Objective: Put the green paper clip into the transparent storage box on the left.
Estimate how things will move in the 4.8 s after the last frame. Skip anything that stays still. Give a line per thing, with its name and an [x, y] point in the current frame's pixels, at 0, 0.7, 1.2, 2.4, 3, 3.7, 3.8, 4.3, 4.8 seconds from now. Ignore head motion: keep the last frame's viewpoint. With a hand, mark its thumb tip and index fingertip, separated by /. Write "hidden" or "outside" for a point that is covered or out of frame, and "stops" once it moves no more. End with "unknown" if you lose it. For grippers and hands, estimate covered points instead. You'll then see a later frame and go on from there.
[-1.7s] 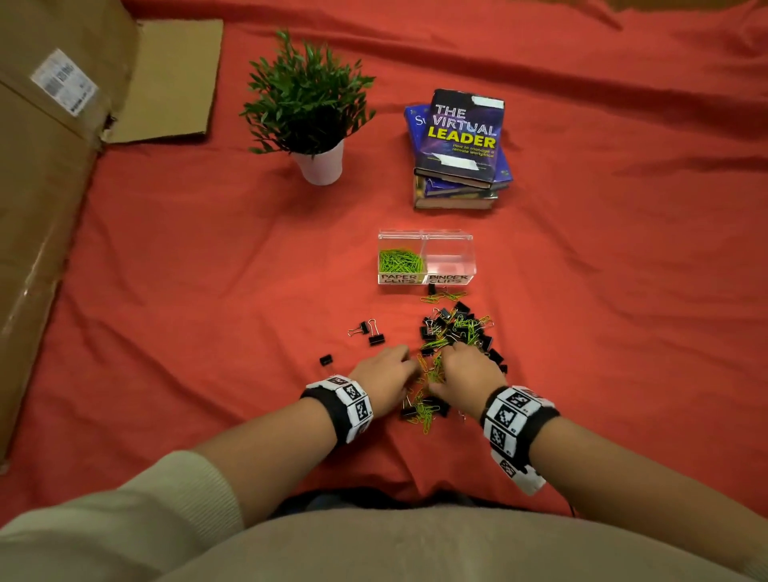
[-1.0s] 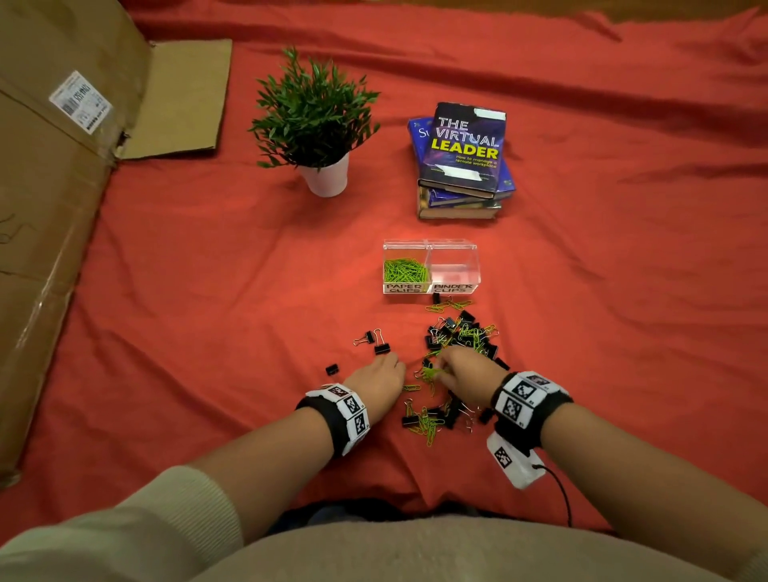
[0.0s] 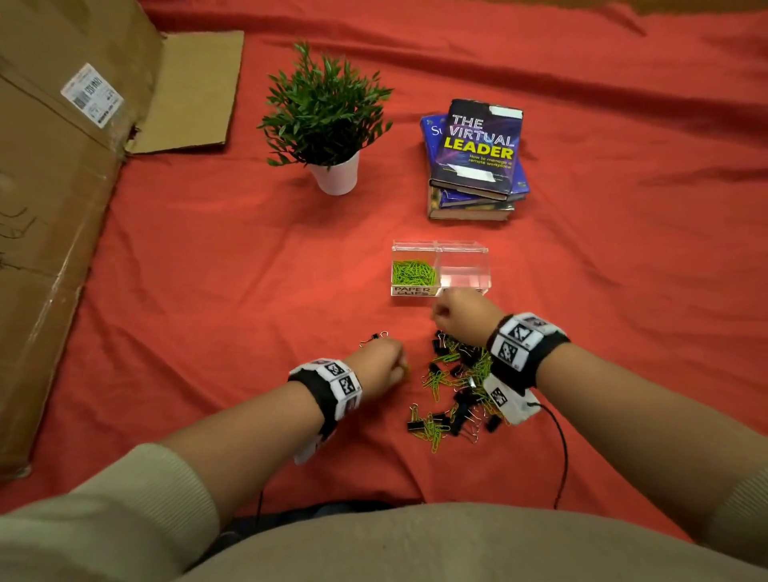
green paper clip: [406, 370] [416, 278] hidden hidden hidden hidden hidden hidden hidden
green paper clip: hidden [443, 355] [486, 349] hidden hidden hidden hidden hidden hidden
black binder clip: [433, 367] [433, 367] [434, 368] [398, 354] stops
green paper clip: hidden hidden hidden [436, 385] [437, 353] [413, 259] hidden hidden hidden
green paper clip: hidden hidden hidden [410, 415] [407, 396] [404, 374] [402, 349] [416, 273] hidden
left hand: [399, 364]/[401, 362] [414, 283]/[415, 278] [426, 367]/[431, 358] [398, 392]/[395, 377] [416, 407]/[417, 401] [393, 377]/[394, 373] [391, 351]/[392, 347] [415, 272]/[413, 260] [446, 432]/[434, 398]
right hand: [441, 313]/[436, 323] [454, 350]/[446, 350] [488, 341]/[477, 344] [447, 390]/[433, 376] [439, 361]/[442, 361] [419, 262]/[411, 259] [427, 266]/[419, 264] [451, 416]/[445, 406] [474, 384]/[468, 380]

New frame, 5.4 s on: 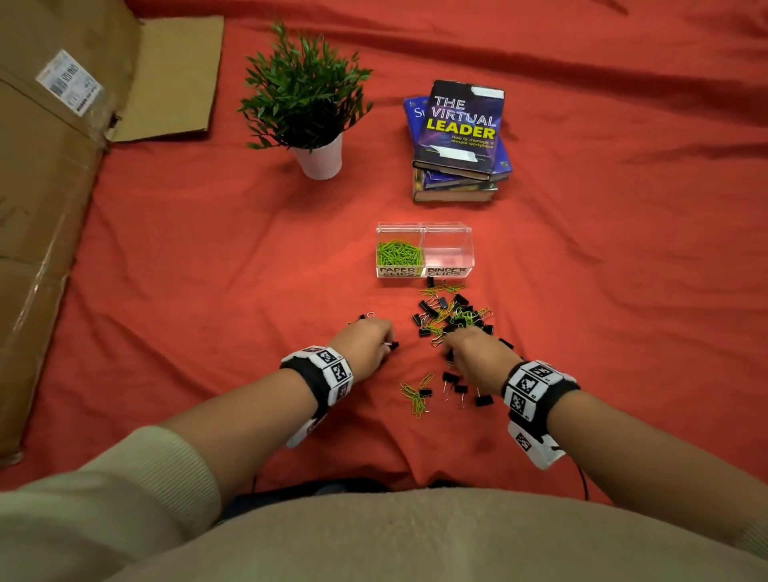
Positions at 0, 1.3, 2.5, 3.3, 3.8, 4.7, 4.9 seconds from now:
bunch of green paper clips: [416, 400] [387, 389] hidden hidden hidden hidden hidden
bunch of green paper clips: hidden [451, 356] [406, 247] hidden hidden hidden hidden
bunch of green paper clips: hidden hidden hidden hidden hidden [468, 340] [472, 323]
left hand: [387, 345]/[389, 338] [387, 360]/[399, 354] [387, 395]/[395, 393] [423, 319]/[426, 322] [421, 350]/[413, 324] [401, 330]/[402, 324] [398, 327]/[403, 322]
right hand: [463, 353]/[448, 357] [451, 344]/[434, 355] [408, 252]/[403, 254] [466, 343]/[468, 329] [484, 326]/[474, 311] [477, 341]/[465, 342] [478, 327]/[473, 327]

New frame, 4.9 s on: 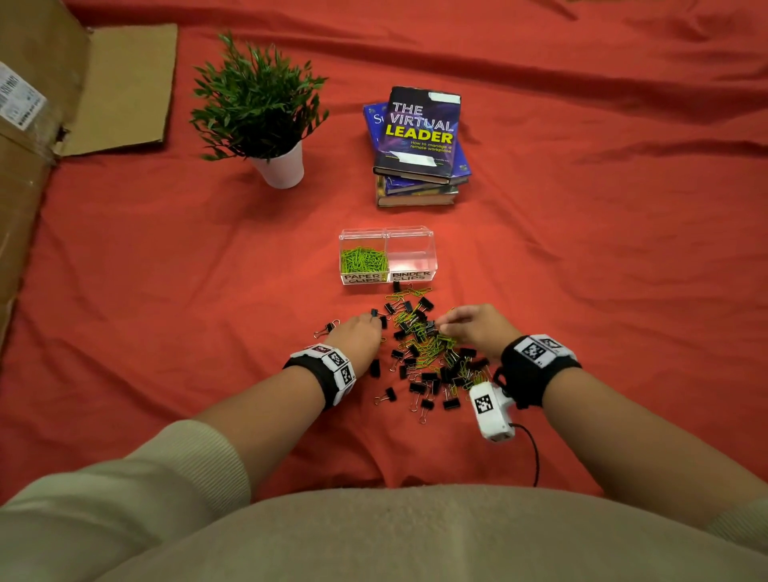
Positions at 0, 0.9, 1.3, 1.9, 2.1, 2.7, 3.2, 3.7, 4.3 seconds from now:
bunch of green paper clips: [437, 326] [420, 332] [424, 305] [364, 250] hidden hidden hidden hidden hidden
left hand: [365, 333]/[371, 328] [355, 246]/[361, 246] [382, 311]/[395, 302] [348, 339]/[348, 334] [370, 327]/[371, 319] [382, 314]/[401, 295] [384, 301]/[391, 297] [376, 304]/[380, 305] [399, 312]/[407, 298]
right hand: [442, 330]/[438, 330] [424, 353]/[427, 351] [422, 304]/[423, 311] [368, 253]/[358, 248] [417, 272]/[412, 281] [459, 311]/[445, 302] [445, 323]/[448, 320] [456, 293]/[443, 299] [439, 309]/[433, 299]

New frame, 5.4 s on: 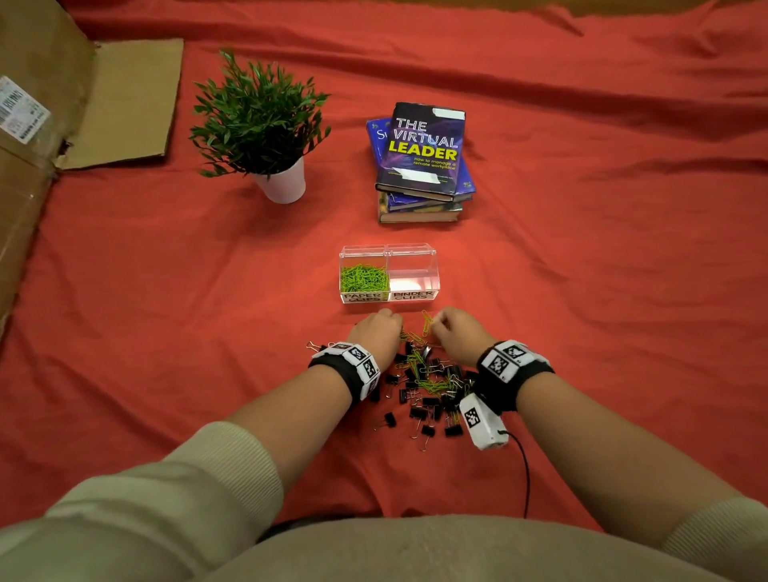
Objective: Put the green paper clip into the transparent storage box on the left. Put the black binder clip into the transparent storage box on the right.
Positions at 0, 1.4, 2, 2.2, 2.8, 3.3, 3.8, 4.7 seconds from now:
bunch of green paper clips: [428, 322] hidden [439, 318] [461, 322] hidden hidden [422, 336] hidden
left hand: [390, 335]/[394, 327] [358, 277]/[365, 267] [399, 357]/[402, 345] [378, 350]/[383, 341] [379, 351]/[390, 342] [372, 357]/[377, 343] [380, 323]/[393, 325] [388, 338]/[385, 338]
right hand: [433, 323]/[432, 333] [425, 332]/[421, 332] [443, 316]/[438, 317] [469, 322]/[451, 318] [445, 330]/[442, 329] [414, 353]/[421, 339] [423, 337]/[420, 330] [417, 359]/[425, 367]

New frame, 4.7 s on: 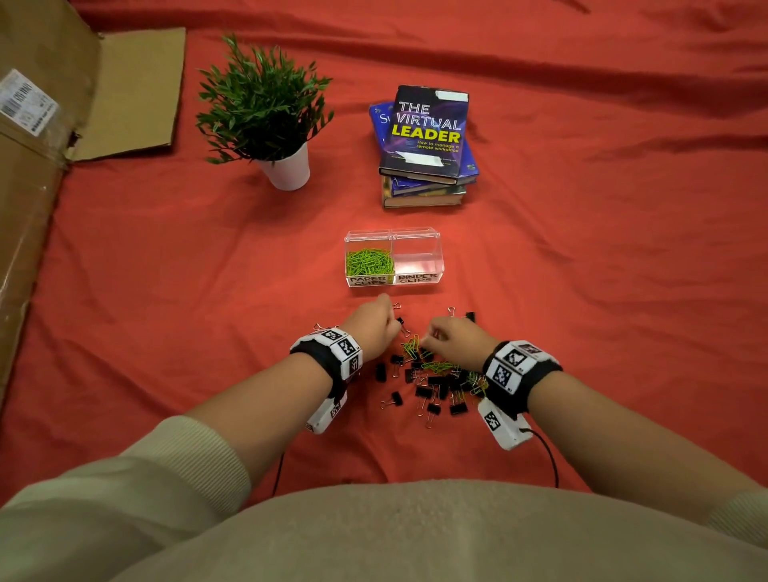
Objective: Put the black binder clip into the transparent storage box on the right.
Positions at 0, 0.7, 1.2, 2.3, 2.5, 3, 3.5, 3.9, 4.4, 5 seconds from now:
bunch of green paper clips: hidden hidden hidden [392, 241] [367, 249] hidden hidden hidden hidden hidden
left hand: [394, 319]/[391, 319] [416, 348]/[403, 333] [409, 346]/[401, 345] [396, 322]/[399, 321] [405, 340]/[417, 333] [385, 341]/[392, 338] [384, 330]/[393, 331] [384, 322]/[403, 329] [428, 364]/[420, 347] [425, 368]/[417, 349]
right hand: [422, 339]/[430, 347] [445, 310]/[446, 318] [438, 366]/[437, 358] [393, 246]/[399, 257] [369, 249]/[372, 250] [423, 266]/[412, 266] [470, 338]/[446, 332] [463, 352]/[449, 346] [452, 354]/[467, 355] [449, 355]/[460, 360]

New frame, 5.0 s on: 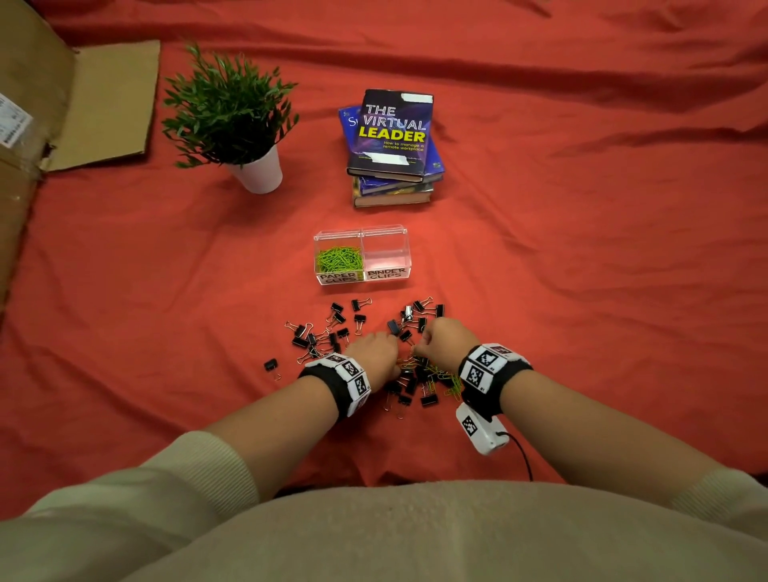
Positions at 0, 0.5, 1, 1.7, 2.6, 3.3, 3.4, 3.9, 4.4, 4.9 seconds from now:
left hand: [396, 361]/[389, 343] [376, 328]/[387, 327] [425, 355]/[424, 347] [408, 362]/[404, 352] [400, 325]/[407, 324] [422, 347]/[423, 340] [423, 346]/[419, 343] [394, 331]/[406, 333] [426, 357]/[416, 352] [412, 347]/[408, 350]
right hand: [419, 347]/[430, 351] [426, 318]/[418, 314] [436, 365]/[439, 357] [446, 319]/[442, 318] [439, 346]/[455, 351] [459, 342]/[450, 329] [463, 336]/[450, 331] [420, 365]/[451, 366] [464, 332]/[476, 337] [442, 342]/[442, 338]

